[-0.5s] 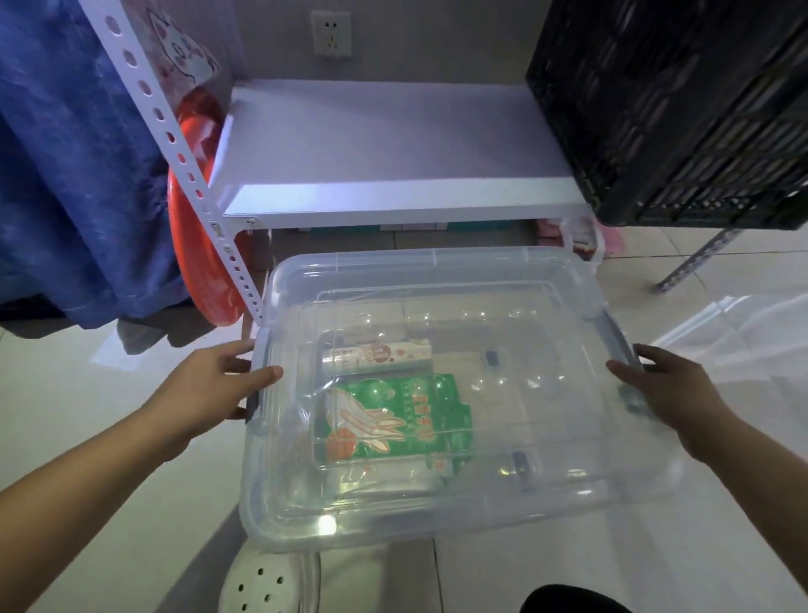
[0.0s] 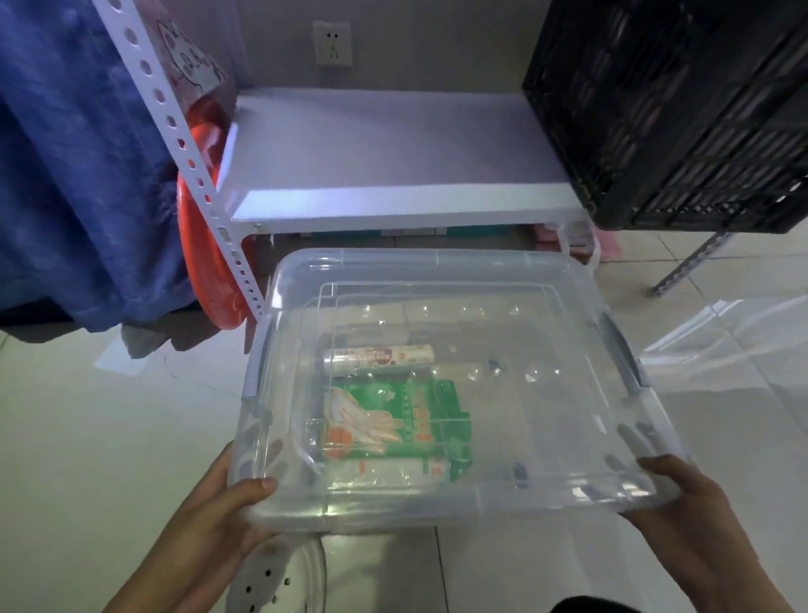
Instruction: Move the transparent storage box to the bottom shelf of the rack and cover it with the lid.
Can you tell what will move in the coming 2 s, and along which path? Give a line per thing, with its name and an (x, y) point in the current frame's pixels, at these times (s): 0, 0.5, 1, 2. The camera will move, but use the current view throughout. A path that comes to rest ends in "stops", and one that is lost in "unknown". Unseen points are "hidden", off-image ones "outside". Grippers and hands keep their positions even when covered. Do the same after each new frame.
transparent plastic storage box with lid: (448, 386) (452, 282) (458, 88) (430, 41)

